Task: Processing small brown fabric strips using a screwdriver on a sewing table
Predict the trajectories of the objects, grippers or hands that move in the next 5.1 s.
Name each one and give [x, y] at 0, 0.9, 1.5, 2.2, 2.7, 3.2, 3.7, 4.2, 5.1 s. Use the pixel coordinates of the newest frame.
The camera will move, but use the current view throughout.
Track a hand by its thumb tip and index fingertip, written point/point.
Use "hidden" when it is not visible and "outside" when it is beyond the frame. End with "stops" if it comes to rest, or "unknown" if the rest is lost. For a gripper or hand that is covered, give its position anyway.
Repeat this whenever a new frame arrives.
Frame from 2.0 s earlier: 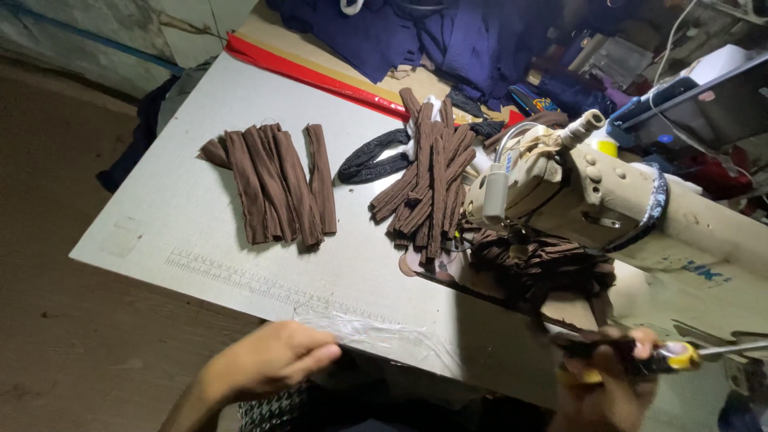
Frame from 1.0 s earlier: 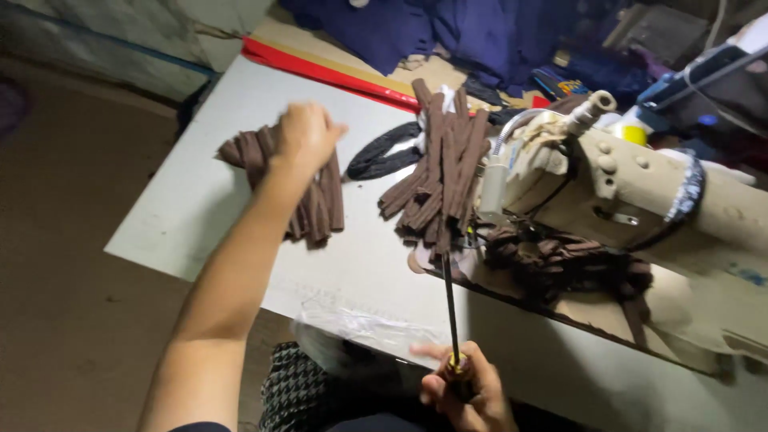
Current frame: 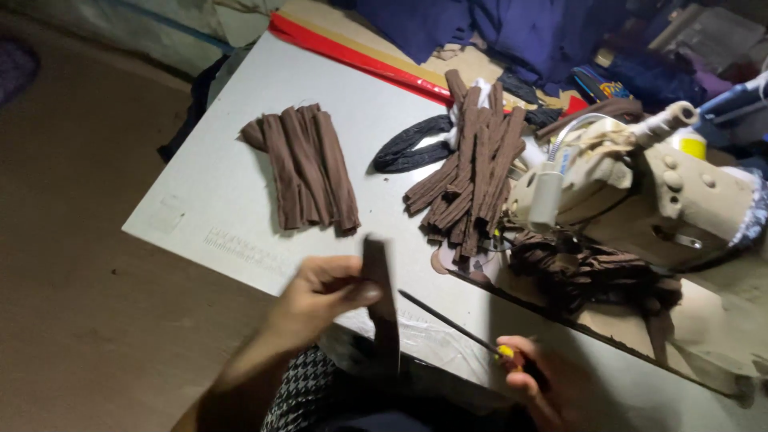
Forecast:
yellow and black handled screwdriver: [504, 353] [564, 339] [567, 340] [586, 366] [596, 372] [598, 364] [571, 346] [459, 341] [435, 338]
brown fabric strip: [380, 294] [389, 286] [394, 288] [413, 329] [425, 327] [441, 305] [443, 231] [414, 239] [396, 265]
left hand: [375, 296]/[384, 283] [396, 276]/[401, 276] [400, 277]/[405, 280] [438, 353]/[449, 338] [438, 345]/[446, 332] [441, 316]/[460, 300] [429, 251]/[436, 252] [403, 222]/[423, 246] [382, 237]/[411, 248]
right hand: [513, 381]/[504, 346] [565, 354]/[581, 323] [568, 352]/[583, 321] [591, 375]/[605, 346] [603, 389]/[613, 346] [601, 387]/[616, 355] [562, 365]/[583, 338] [461, 359]/[459, 337] [441, 355]/[432, 337]

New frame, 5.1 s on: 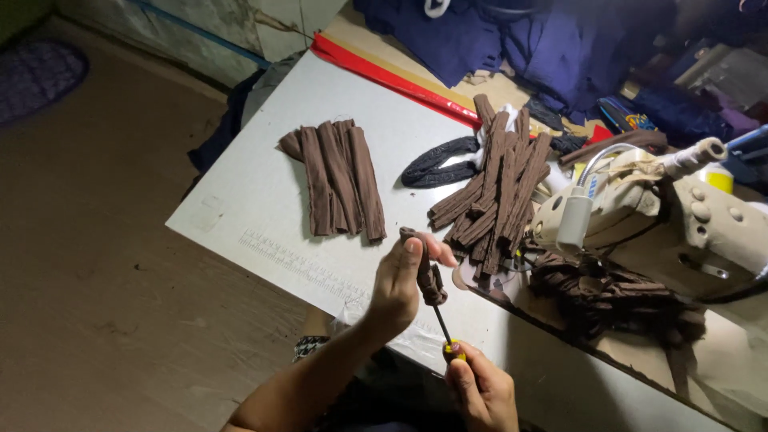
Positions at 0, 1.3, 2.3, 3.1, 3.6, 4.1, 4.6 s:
yellow and black handled screwdriver: [451, 349] [451, 347] [460, 427] [479, 418] [453, 387] [447, 366] [533, 354]
brown fabric strip: [426, 270] [409, 336] [519, 189] hidden hidden hidden hidden
brown fabric strip: [366, 182] [366, 182] [366, 182] [366, 182] [366, 182] [372, 195] [408, 280]
pile of brown fabric strips: [497, 192] [497, 192] [497, 192] [473, 165] [457, 165] stops
black fabric band: [440, 163] [440, 163] [440, 163] [392, 140] [407, 135] stops
left hand: [411, 244]/[438, 257] [406, 342]/[421, 325] [534, 175]/[527, 170] [482, 164]/[477, 102] [376, 140]/[356, 146] [356, 150]/[384, 183] [410, 274]/[428, 281]
right hand: [457, 366]/[448, 348] [416, 358]/[423, 348] [446, 429]/[448, 425] [458, 418]/[469, 420] [419, 393]/[437, 398] [415, 377]/[435, 379] [531, 368]/[532, 344]

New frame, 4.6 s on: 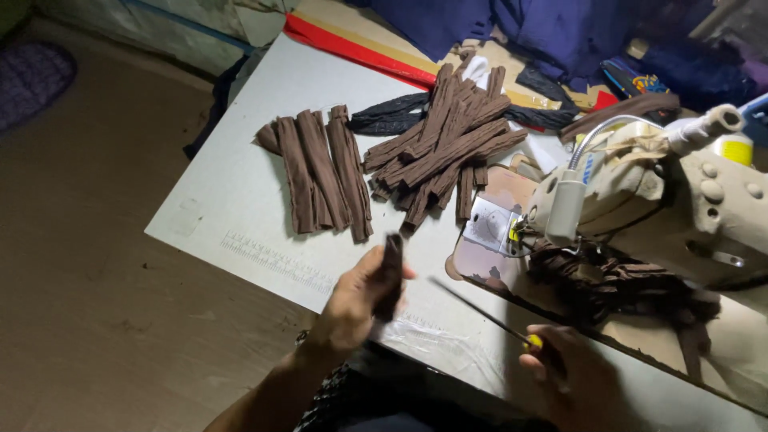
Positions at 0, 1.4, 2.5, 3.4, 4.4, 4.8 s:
yellow and black handled screwdriver: [532, 343] [623, 354] [636, 349] [587, 343] [458, 343] [475, 336]
brown fabric strip: [390, 278] [425, 306] [438, 297] [437, 304] [423, 217] [466, 241]
left hand: [391, 271]/[413, 278] [438, 303]/[441, 302] [448, 278]/[463, 269] [455, 295]/[485, 278] [429, 212]/[454, 225] [476, 331]/[482, 318]
right hand: [529, 359]/[531, 333] [614, 368]/[615, 349] [628, 358]/[651, 332] [586, 358]/[594, 331] [456, 375]/[458, 331] [468, 353]/[454, 347]

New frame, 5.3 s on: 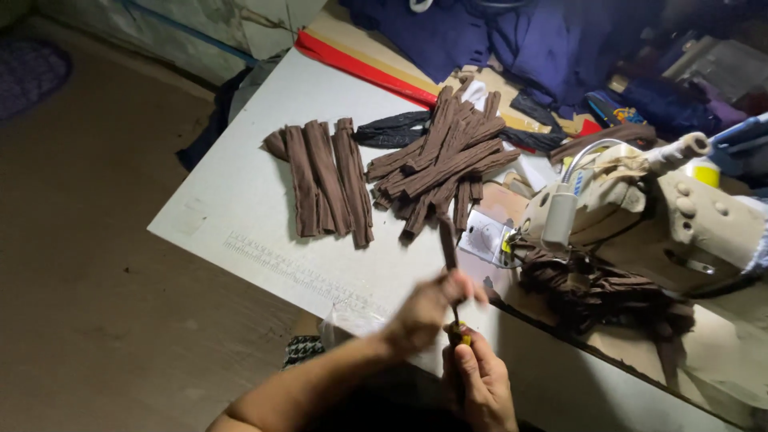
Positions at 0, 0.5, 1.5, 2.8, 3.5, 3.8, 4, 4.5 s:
yellow and black handled screwdriver: [457, 331] [440, 340] [578, 356] [468, 370] [492, 366] [534, 370] [549, 375] [612, 390]
brown fabric strip: [450, 254] [414, 252] [470, 351] [477, 169] [477, 169] [477, 169] [477, 169] hidden
brown fabric strip: [353, 186] [353, 186] [353, 186] [358, 193] [409, 302] [416, 309] [429, 310] [463, 298]
left hand: [452, 271]/[468, 293] [415, 250]/[445, 268] [305, 346]/[291, 361] [365, 225]/[370, 219] [423, 285]/[429, 247] [428, 283]/[434, 271] [443, 290]/[439, 264] [476, 296]/[468, 265]
right hand: [462, 349]/[448, 328] [446, 355]/[435, 335] [499, 372]/[529, 369] [442, 392]/[450, 369] [496, 385]/[488, 372] [537, 389]/[539, 366] [553, 389]/[554, 371] [610, 405]/[606, 402]

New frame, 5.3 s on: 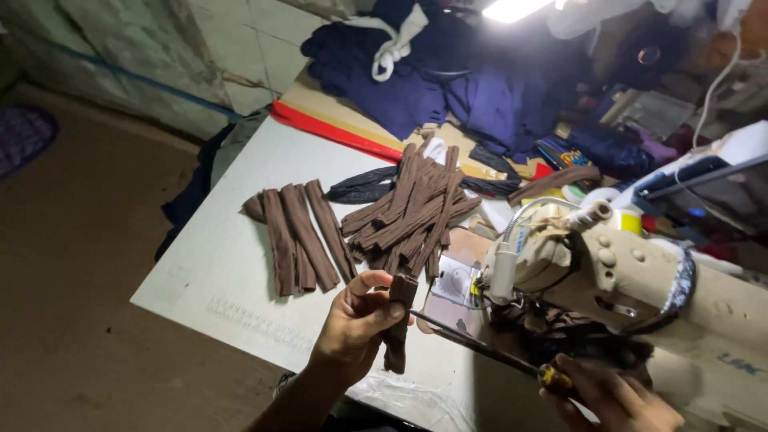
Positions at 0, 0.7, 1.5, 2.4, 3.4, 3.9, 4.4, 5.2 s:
yellow and black handled screwdriver: [547, 376] [604, 364] [585, 366] [483, 378] [451, 397] [443, 389] [439, 377] [435, 387]
brown fabric strip: [398, 319] [408, 328] [420, 340] [401, 275] [416, 295] [422, 324] stops
left hand: [399, 311]/[390, 283] [437, 326]/[436, 312] [426, 340]/[440, 330] [397, 276]/[424, 277] [438, 348]/[461, 332] [419, 327]/[444, 353] [424, 327]/[442, 351] [418, 319]/[433, 322]
right hand: [557, 379]/[562, 352] [612, 382]/[613, 356] [596, 383]/[602, 346] [476, 390]/[486, 370] [467, 411]/[437, 405] [455, 400]/[435, 400] [448, 389]/[434, 404] [449, 389]/[422, 399]

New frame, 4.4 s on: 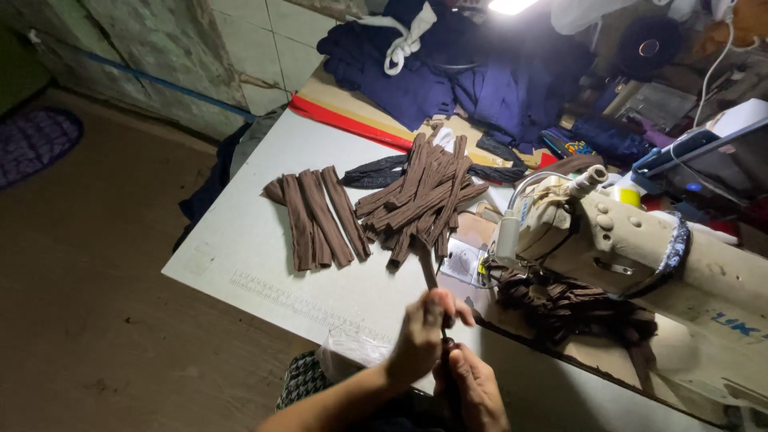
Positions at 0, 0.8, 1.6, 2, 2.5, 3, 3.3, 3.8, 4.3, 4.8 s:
yellow and black handled screwdriver: [446, 343] [442, 350] [441, 319] [441, 310] [457, 337] [449, 340] [446, 340] [456, 348] [538, 354] [549, 355]
brown fabric strip: [428, 274] [424, 274] [417, 342] [426, 338] [427, 236] hidden hidden hidden hidden hidden
brown fabric strip: [346, 214] [346, 214] [346, 214] [346, 214] [346, 214] [346, 214] [355, 225] [360, 307] [383, 320] [387, 321]
left hand: [432, 288]/[450, 313] [427, 282]/[441, 285] [393, 342]/[389, 361] [252, 362]/[255, 369] [426, 232]/[451, 234] [384, 194]/[389, 192] [361, 239]/[375, 235] [360, 275]/[361, 269] [387, 297]/[392, 297] [394, 302]/[403, 297]
right hand: [455, 353]/[442, 369] [456, 351]/[431, 362] [396, 346]/[400, 344] [399, 348]/[425, 330] [423, 341]/[434, 329] [425, 346]/[434, 344] [423, 347]/[434, 348] [457, 363]/[451, 349] [539, 350]/[544, 331] [548, 357]/[555, 334]

